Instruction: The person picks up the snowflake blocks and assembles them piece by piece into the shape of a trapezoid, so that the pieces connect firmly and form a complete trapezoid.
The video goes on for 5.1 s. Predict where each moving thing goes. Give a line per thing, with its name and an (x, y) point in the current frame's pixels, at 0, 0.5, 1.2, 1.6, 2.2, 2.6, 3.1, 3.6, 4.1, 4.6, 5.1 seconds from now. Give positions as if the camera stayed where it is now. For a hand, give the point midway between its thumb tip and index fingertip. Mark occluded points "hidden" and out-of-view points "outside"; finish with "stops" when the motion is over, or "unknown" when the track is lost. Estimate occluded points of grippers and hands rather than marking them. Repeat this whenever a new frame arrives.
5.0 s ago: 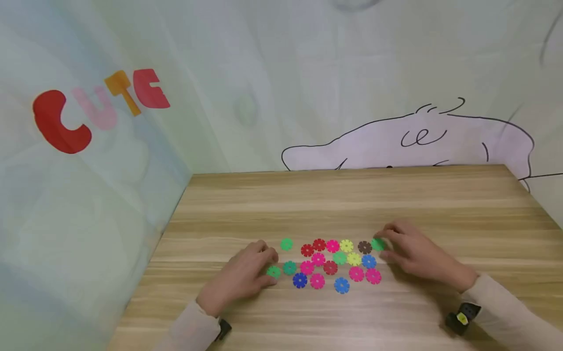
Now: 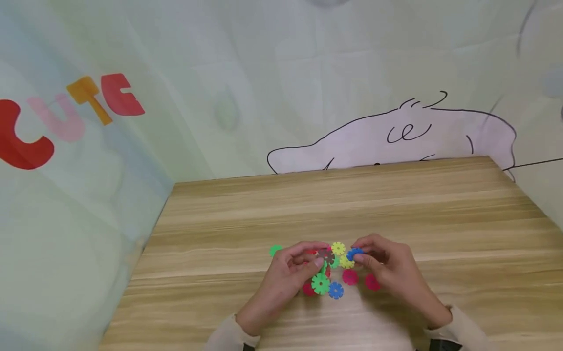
green snowflake block: (320, 284) (325, 291) (322, 294) (324, 298) (322, 301) (328, 286) (332, 267) (333, 263) (332, 257) (333, 261) (335, 264)
green snowflake block: (324, 268) (329, 274) (328, 278) (331, 281) (329, 286) (324, 271) (324, 258) (322, 254) (319, 251) (321, 254) (323, 258)
brown snowflake block: (325, 257) (331, 262) (333, 266) (334, 270) (334, 273) (322, 258) (315, 250) (311, 249) (308, 246) (310, 248) (311, 252)
light blue snowflake block: (355, 253) (350, 256) (351, 259) (347, 262) (346, 268) (330, 247) (315, 237) (307, 235) (303, 233) (306, 236) (309, 240)
pink snowflake block: (372, 282) (372, 282) (372, 282) (372, 282) (372, 282) (372, 282) (362, 268) (349, 264) (349, 261) (349, 264) (348, 268)
left hand: (316, 253) (322, 257) (323, 264) (324, 265) (324, 268) (313, 253) (309, 244) (302, 244) (300, 242) (305, 246) (306, 250)
right hand: (341, 254) (338, 258) (340, 261) (338, 264) (336, 269) (356, 271) (343, 273) (334, 267) (335, 266) (334, 268) (330, 272)

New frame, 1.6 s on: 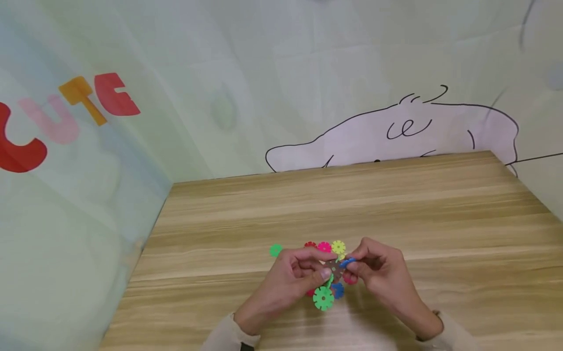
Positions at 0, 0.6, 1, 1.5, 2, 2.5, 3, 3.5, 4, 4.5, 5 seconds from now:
green snowflake block: (323, 298) (321, 302) (327, 286) (331, 267) (332, 263) (331, 257) (333, 261) (334, 264) (307, 272) (304, 271) hidden
green snowflake block: (330, 282) (328, 286) (324, 271) (324, 258) (321, 254) (318, 251) (320, 253) (322, 258) (309, 260) hidden hidden
brown snowflake block: (333, 270) (333, 273) (321, 258) (313, 250) (310, 249) (306, 246) (308, 249) (310, 252) (311, 250) (315, 254) hidden
light blue snowflake block: (347, 262) (345, 269) (329, 247) (313, 237) (305, 236) (301, 233) (304, 236) (307, 240) (314, 236) (323, 248) (325, 252)
pink snowflake block: (371, 281) (371, 281) (371, 281) (361, 269) (348, 265) (348, 262) (348, 266) (348, 269) hidden hidden hidden
left hand: (323, 265) (323, 268) (312, 253) (308, 244) (301, 244) (299, 243) (303, 246) (305, 250) (299, 240) (307, 244) (309, 249)
right hand: (337, 264) (335, 269) (356, 270) (343, 273) (333, 267) (334, 266) (333, 268) (329, 272) (327, 239) (329, 241) (325, 247)

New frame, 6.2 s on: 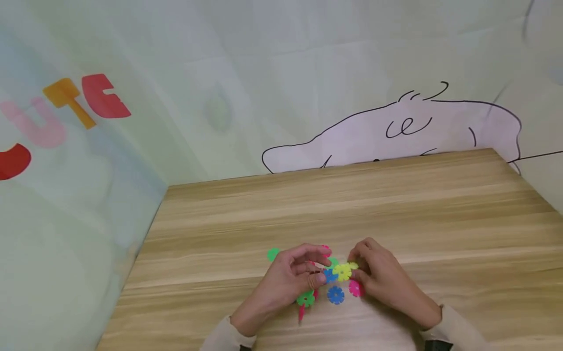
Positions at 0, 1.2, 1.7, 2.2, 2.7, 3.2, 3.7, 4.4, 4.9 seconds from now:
green snowflake block: (305, 298) (302, 309) (302, 313) (297, 308) (296, 307) (293, 302) (282, 314) (295, 327) (286, 328)
green snowflake block: hidden (308, 293) (306, 294) (300, 291) (300, 290) (298, 288) (282, 299) (290, 309) (284, 308)
light blue snowflake block: (330, 275) (326, 275) (322, 277) (316, 273) (317, 275) (317, 273) (294, 278) (296, 280) (294, 284)
pink snowflake block: (302, 313) (297, 327) (300, 333) (294, 326) (293, 324) (290, 319) (284, 331) (300, 346) (290, 348)
yellow snowflake block: (342, 272) (336, 270) (335, 271) (330, 267) (330, 269) (329, 268) (306, 272) (307, 269) (305, 273)
yellow snowflake block: (353, 266) (346, 264) (346, 266) (342, 261) (343, 263) (340, 262) (313, 262) (310, 256) (309, 261)
pink snowflake block: (355, 288) (355, 288) (355, 288) (359, 270) (352, 258) (344, 258) (314, 253) (305, 246) (304, 251)
green snowflake block: (333, 262) (333, 262) (333, 262) (333, 262) (333, 262) (333, 262) (333, 262) (339, 243) (331, 249)
left hand: (319, 262) (318, 263) (322, 264) (317, 258) (319, 260) (319, 257) (306, 254) (307, 242) (307, 249)
right hand: (338, 264) (334, 269) (346, 265) (346, 267) (343, 254) (336, 254) (321, 257) (328, 244) (321, 252)

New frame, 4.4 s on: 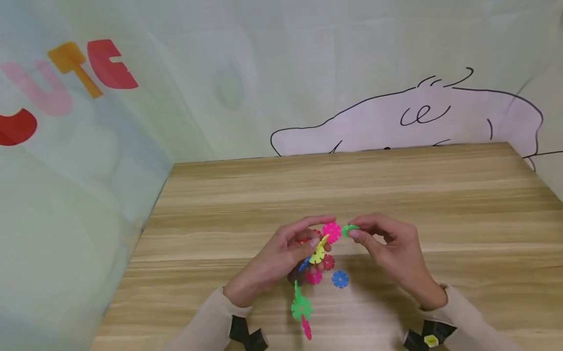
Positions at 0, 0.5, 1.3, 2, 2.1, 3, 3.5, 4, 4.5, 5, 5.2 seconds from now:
green snowflake block: (302, 309) (293, 309) (282, 306) (283, 305) (283, 305) (292, 311) (284, 310) (291, 306) (293, 315) (292, 322) (291, 324)
green snowflake block: (297, 292) (291, 291) (279, 288) (281, 287) (281, 288) (288, 293) (278, 296) (285, 294) (286, 303) (285, 310) (285, 311)
brown snowflake block: (295, 276) (292, 276) (280, 274) (281, 275) (281, 275) (285, 281) (275, 283) (280, 280) (281, 288) (280, 295) (280, 297)
light blue snowflake block: (304, 264) (302, 268) (286, 264) (288, 263) (288, 264) (294, 270) (283, 273) (282, 270) (284, 277) (284, 284) (285, 286)
pink snowflake block: (306, 328) (296, 329) (285, 322) (288, 321) (287, 321) (298, 327) (289, 324) (298, 320) (300, 329) (299, 338) (298, 340)
yellow snowflake block: (317, 254) (314, 259) (296, 253) (298, 253) (298, 253) (304, 258) (292, 264) (290, 257) (291, 263) (289, 271) (290, 273)
yellow snowflake block: (323, 242) (322, 247) (302, 242) (305, 241) (305, 241) (310, 246) hidden hidden hidden hidden hidden
pink snowflake block: (332, 232) (331, 236) (310, 234) (313, 232) (313, 233) (317, 235) (301, 236) (292, 228) (292, 234) (294, 241) (295, 243)
green snowflake block: (349, 230) (343, 236) (322, 230) (326, 230) (326, 231) (328, 233) (318, 238) (308, 227) (312, 231) (313, 237) (314, 240)
pink snowflake block: (331, 236) (331, 236) (331, 236) (341, 231) (341, 232) (338, 233) (327, 235) (318, 222) (320, 227) (321, 234) (323, 237)
red snowflake block: (327, 262) (327, 262) (327, 262) (327, 262) (327, 262) (327, 262) (327, 262) (329, 257) (337, 221) (334, 228) (334, 231)
left hand: (316, 228) (317, 235) (298, 228) (304, 225) (305, 225) (309, 228) (308, 231) (303, 215) (308, 220) (312, 229) (312, 231)
right hand: (338, 231) (332, 239) (318, 227) (329, 223) (329, 224) (327, 224) (319, 229) (315, 258) (325, 224) (324, 229) (323, 231)

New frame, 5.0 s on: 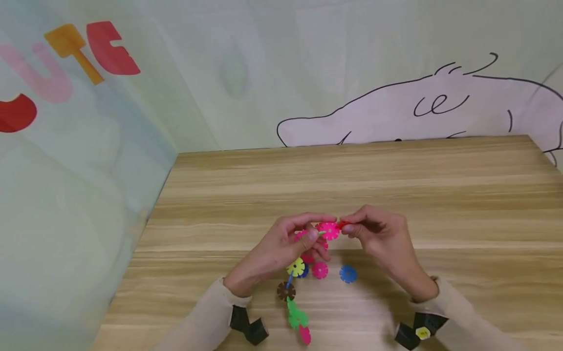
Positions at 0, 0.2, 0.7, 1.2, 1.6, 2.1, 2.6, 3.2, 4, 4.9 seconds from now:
green snowflake block: (298, 319) (297, 320) (294, 321) (320, 327) (313, 336) (309, 333) (305, 338) (309, 332) (300, 340) (368, 324)
green snowflake block: (291, 306) (290, 307) (288, 309) (308, 315) (302, 322) (299, 321) (294, 329) (297, 323) (289, 330) (350, 324)
brown snowflake block: (286, 291) (286, 293) (283, 295) (298, 302) (292, 307) (290, 305) (284, 318) (286, 314) (278, 319) (334, 321)
light blue snowflake block: (289, 280) (290, 282) (287, 284) (298, 287) (294, 291) (292, 292) (282, 307) (283, 301) (277, 305) (324, 306)
pink snowflake block: (304, 334) (304, 337) (300, 335) (333, 341) (321, 348) (317, 346) (317, 346) (321, 340) (312, 350) (386, 327)
yellow snowflake block: (296, 267) (296, 269) (291, 270) (298, 270) (297, 273) (295, 276) (282, 291) (280, 286) (276, 289) (313, 291)
yellow snowflake block: hidden hidden (296, 258) (299, 254) (299, 258) (297, 264) (281, 279) (278, 272) (274, 274) (303, 277)
pink snowflake block: (301, 237) (302, 239) (303, 241) (304, 242) (305, 246) (293, 257) (282, 267) (276, 259) (274, 260) (294, 265)
green snowflake block: (320, 233) (321, 236) (318, 237) (313, 230) (314, 234) (315, 240) (299, 243) (282, 247) (281, 248) (296, 249)
pink snowflake block: (329, 230) (331, 233) (325, 233) (320, 225) (323, 227) (323, 234) (308, 235) (291, 236) (292, 238) (301, 236)
red snowflake block: (343, 224) (342, 228) (338, 228) (329, 213) (333, 217) (333, 225) (317, 226) (299, 226) (300, 227) hidden
light blue snowflake block: (347, 274) (347, 274) (347, 274) (348, 269) (355, 214) (343, 219) (313, 228) (302, 213) (304, 215) (300, 212)
red snowflake block: hidden hidden hidden hidden hidden hidden hidden (323, 229) (323, 218) (308, 220)
left hand: (319, 225) (320, 227) (312, 229) (311, 217) (315, 220) (317, 228) (302, 223) (293, 211) stops
right hand: (332, 225) (331, 227) (335, 243) (334, 264) (342, 211) (332, 215) (309, 221) (311, 228) (312, 219) (294, 228)

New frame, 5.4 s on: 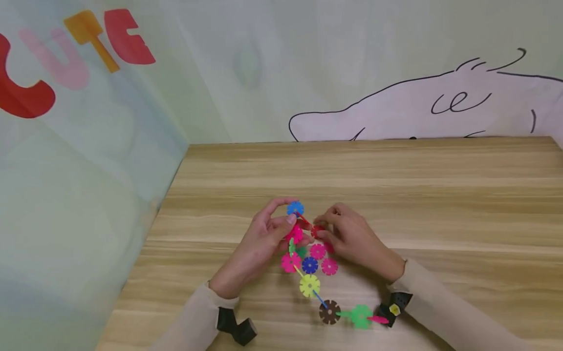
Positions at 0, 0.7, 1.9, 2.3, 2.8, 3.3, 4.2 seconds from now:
green snowflake block: (362, 316) (365, 306) (382, 279) hidden hidden hidden (381, 244)
green snowflake block: (345, 314) (351, 305) (370, 283) (375, 281) (377, 278) hidden hidden
brown snowflake block: (329, 312) (337, 305) (358, 287) (363, 286) (369, 284) hidden hidden
light blue snowflake block: (319, 299) (328, 296) (348, 286) (355, 283) (362, 284) (360, 272) (355, 273)
pink snowflake block: (378, 320) (380, 307) (395, 278) hidden hidden hidden (388, 240)
yellow snowflake block: (310, 285) (318, 283) (335, 280) (342, 279) (348, 280) (350, 270) (344, 274)
yellow snowflake block: (300, 272) (308, 274) (324, 277) (330, 277) (337, 280) (340, 271) (333, 275)
pink snowflake block: (291, 262) (299, 264) (312, 272) (317, 276) (325, 278) (328, 273) (321, 277)
green snowflake block: (292, 247) (298, 249) (307, 261) (311, 265) (317, 266) (320, 263) (314, 271)
pink snowflake block: (296, 234) (301, 235) (302, 250) (302, 251) (307, 255) (309, 253) (303, 262)
light blue snowflake block: (296, 210) (297, 209) (290, 228) (286, 231) (291, 234) (291, 234) (282, 244)
red snowflake block: (317, 231) (329, 226) (315, 232) (312, 231) (317, 234) (317, 235) (307, 241)
pink snowflake block: (318, 251) (318, 251) (318, 251) (338, 248) (329, 229) (326, 229) (314, 236)
left hand: (287, 208) (292, 209) (295, 222) (301, 223) (304, 228) (306, 231) (300, 238)
right hand: (307, 226) (317, 225) (314, 231) (324, 248) (322, 234) (320, 236) (306, 247)

